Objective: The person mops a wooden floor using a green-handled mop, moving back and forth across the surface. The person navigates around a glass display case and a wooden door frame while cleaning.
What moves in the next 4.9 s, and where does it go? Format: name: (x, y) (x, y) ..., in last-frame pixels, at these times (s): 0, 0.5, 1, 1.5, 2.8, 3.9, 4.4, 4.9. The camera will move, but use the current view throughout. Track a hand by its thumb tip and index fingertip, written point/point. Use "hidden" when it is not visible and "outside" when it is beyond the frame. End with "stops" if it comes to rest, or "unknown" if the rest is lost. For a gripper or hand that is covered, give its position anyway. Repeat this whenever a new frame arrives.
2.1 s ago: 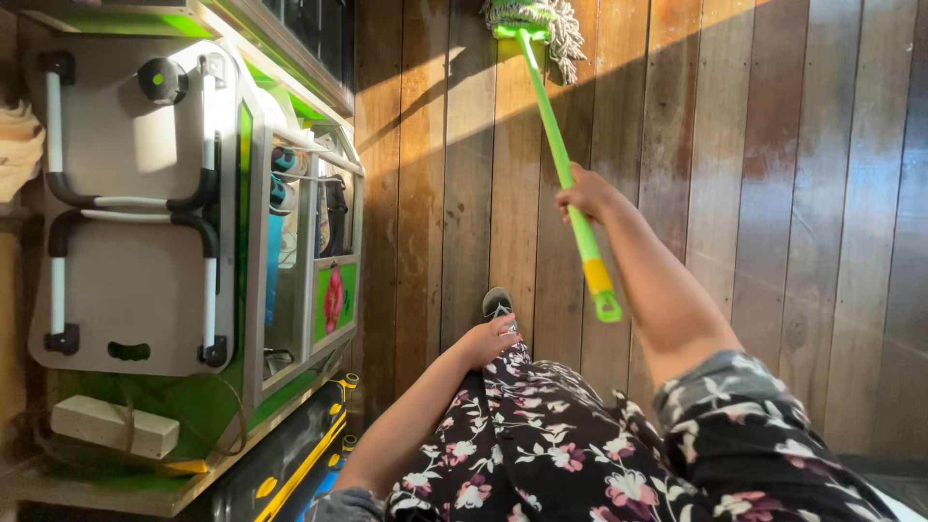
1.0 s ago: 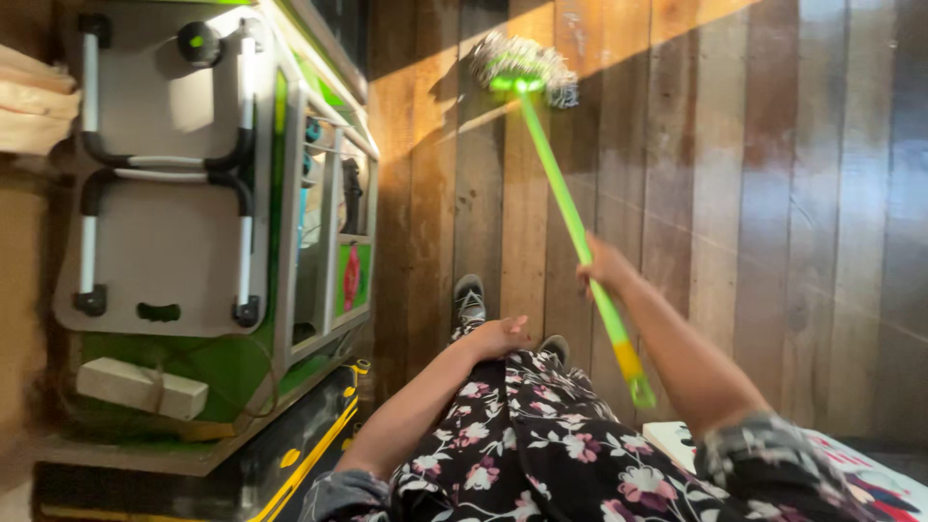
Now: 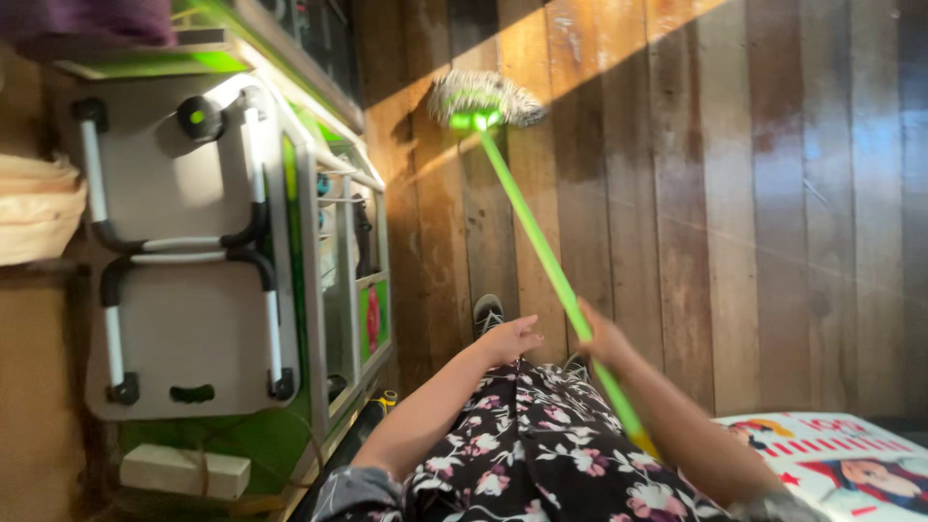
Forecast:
green-handled string mop: (532, 232) (497, 170) (513, 249) (458, 154) (499, 251) (539, 196) (548, 190) (544, 105)
left hand: (541, 343)/(537, 319) (511, 341)/(503, 321) (547, 341)/(546, 317) (494, 332)/(486, 312) (576, 338)/(556, 318) (546, 275)/(535, 266) (562, 287)/(559, 277) (531, 290)/(523, 280)
right hand: (577, 346)/(580, 295) (516, 252)/(520, 212) (586, 413)/(587, 364) (483, 219)/(486, 188) (594, 390)/(584, 333) (602, 304)/(596, 290) (591, 290)/(587, 280) (568, 171)/(569, 170)

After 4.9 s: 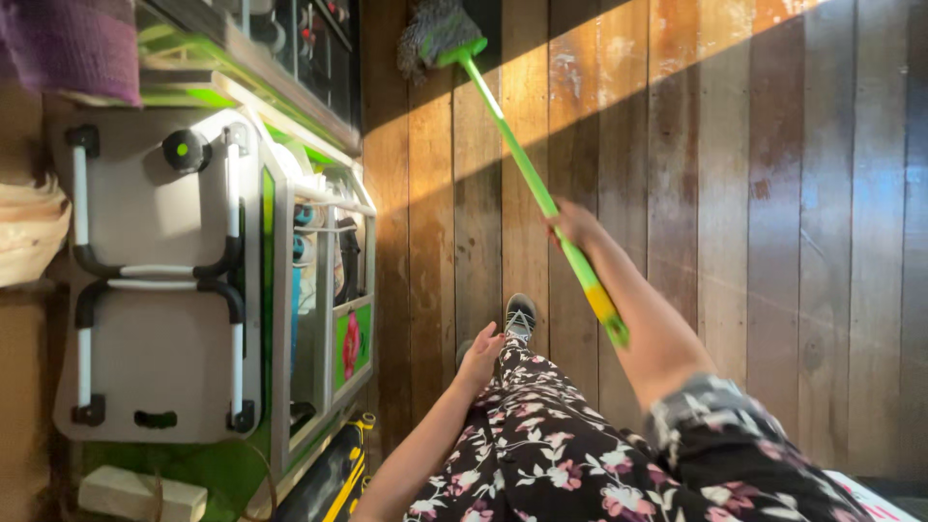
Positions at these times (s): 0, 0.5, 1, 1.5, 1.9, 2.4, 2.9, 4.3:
green-handled string mop: (519, 155) (581, 329) (561, 252) (594, 375) (598, 304) (642, 281) (648, 317) (798, 358)
left hand: (500, 334)/(495, 322) (533, 359)/(534, 342) (512, 376)/(508, 355) (537, 389)/(533, 367) (548, 381)/(540, 363) (611, 344)/(606, 331) (648, 387)/(639, 370) (697, 426)/(698, 404)
right hand: (541, 221)/(542, 219) (605, 459)/(600, 435) (558, 312)/(563, 310) (607, 504)/(604, 485) (596, 389)/(595, 382) (651, 386)/(647, 367) (644, 452)/(642, 431) (701, 472)/(739, 456)

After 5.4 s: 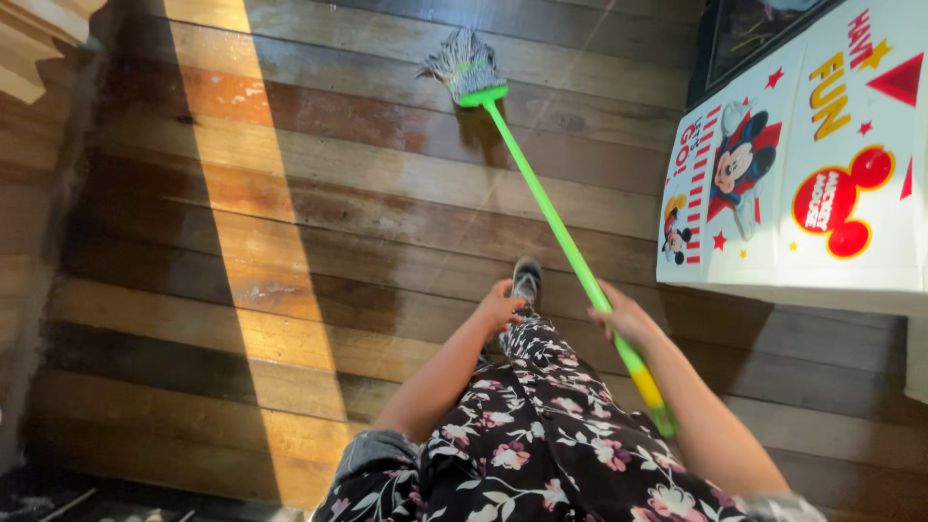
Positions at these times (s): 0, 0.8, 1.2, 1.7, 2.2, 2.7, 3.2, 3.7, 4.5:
green-handled string mop: (548, 212) (586, 122) (554, 95) outside outside outside outside outside outside
left hand: (522, 299)/(511, 280) (602, 173)/(580, 178) (611, 163)/(592, 157) (570, 17)/(566, 35) outside outside outside outside outside
right hand: (588, 311)/(590, 279) (652, 209)/(642, 191) (620, 204)/(617, 178) (572, 32)/(567, 26) (604, 21)/(604, 17) outside outside outside outside

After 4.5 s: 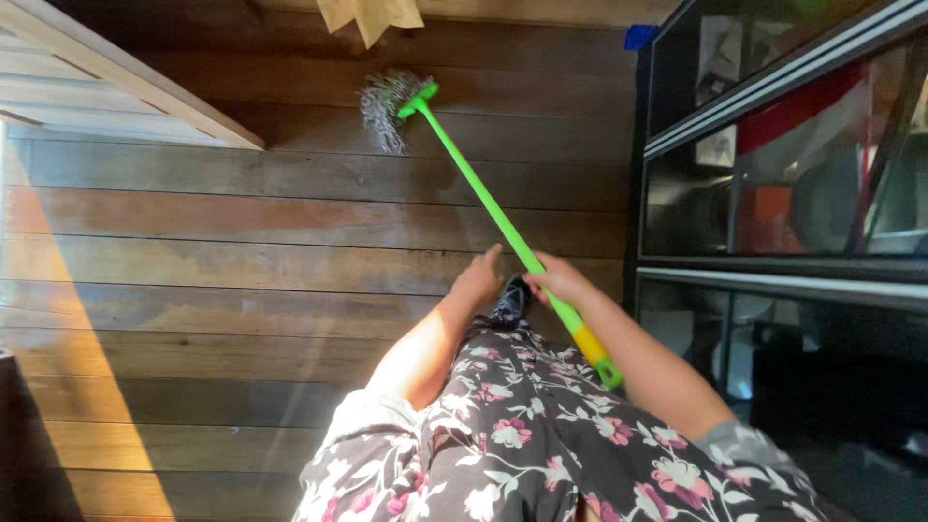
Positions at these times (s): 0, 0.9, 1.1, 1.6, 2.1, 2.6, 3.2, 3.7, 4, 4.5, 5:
green-handled string mop: (490, 206) (508, 61) (537, 34) outside (546, 18) outside outside outside (565, 10) outside outside
left hand: (505, 279)/(497, 242) (513, 98)/(515, 90) (551, 90)/(557, 82) (705, 81)/(706, 76) (534, 63)/(533, 58) (572, 13)/(569, 7) (745, 26)/(747, 21) (681, 33)/(683, 22) (582, 58)/(575, 54) (690, 59)/(697, 52) (742, 41)/(743, 32)
right hand: (528, 282)/(526, 259) (606, 60)/(607, 51) outside/(691, 8) outside outside outside outside outside (677, 25)/(689, 12) outside outside

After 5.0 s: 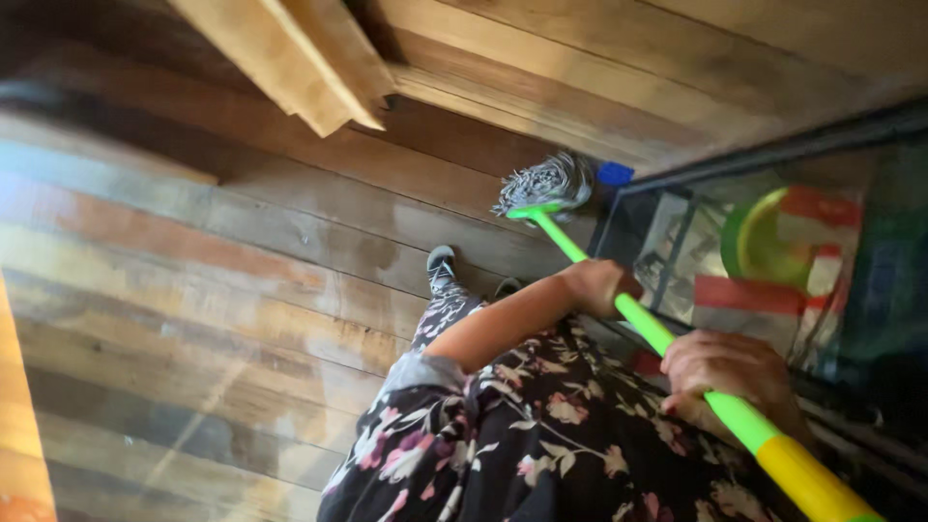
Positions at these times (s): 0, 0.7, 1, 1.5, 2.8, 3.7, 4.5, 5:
green-handled string mop: (603, 284) (408, 221) (365, 179) (451, 180) (504, 267) (525, 360) (440, 394) (383, 350)
left hand: (625, 317)/(630, 306) (438, 233)/(439, 225) (423, 205)/(424, 188) (509, 205)/(507, 203) (552, 284)/(558, 274) (542, 369)/(540, 357) (473, 396)/(476, 384) (413, 345)/(418, 331)
right hand: (653, 406)/(683, 393) (468, 310)/(485, 293) (438, 247)/(434, 232) (536, 250)/(542, 241) (593, 418)/(614, 384) outside outside (433, 508)/(451, 507)

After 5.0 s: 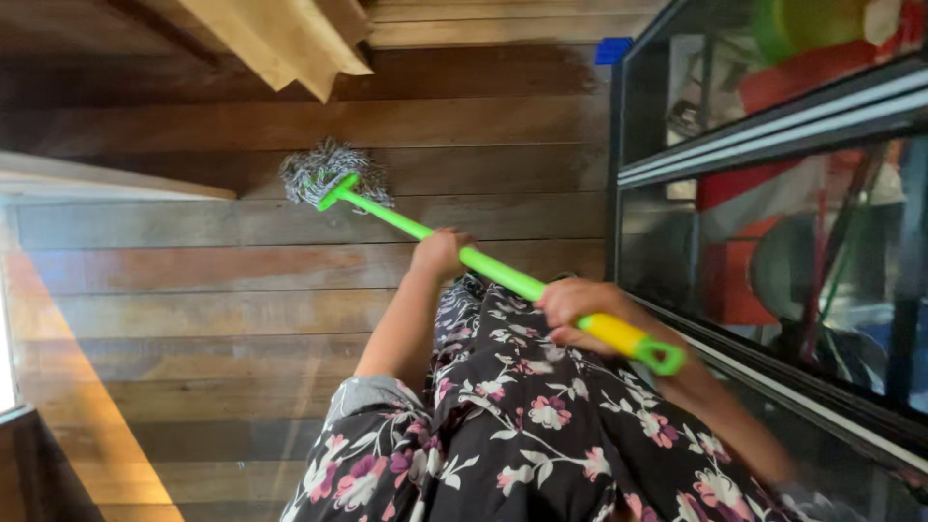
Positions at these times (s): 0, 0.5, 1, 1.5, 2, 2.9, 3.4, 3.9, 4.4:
green-handled string mop: (447, 246) (642, 198) (675, 288) (641, 289) (621, 218) (657, 260) (621, 320) (422, 315) (611, 344)
left hand: (471, 257)/(471, 244) (630, 228)/(644, 220) (658, 318)/(674, 320) (631, 318)/(641, 313) (602, 242)/(609, 234) (637, 283)/(639, 270) (623, 342)/(617, 333) (443, 318)/(440, 307) (614, 360)/(621, 355)
right hand: (553, 338)/(571, 332) (711, 343)/(733, 342) (774, 459)/(804, 464) (701, 464)/(727, 467) (635, 349)/(651, 346) (717, 402)/(740, 415) outside (525, 414)/(537, 407) outside

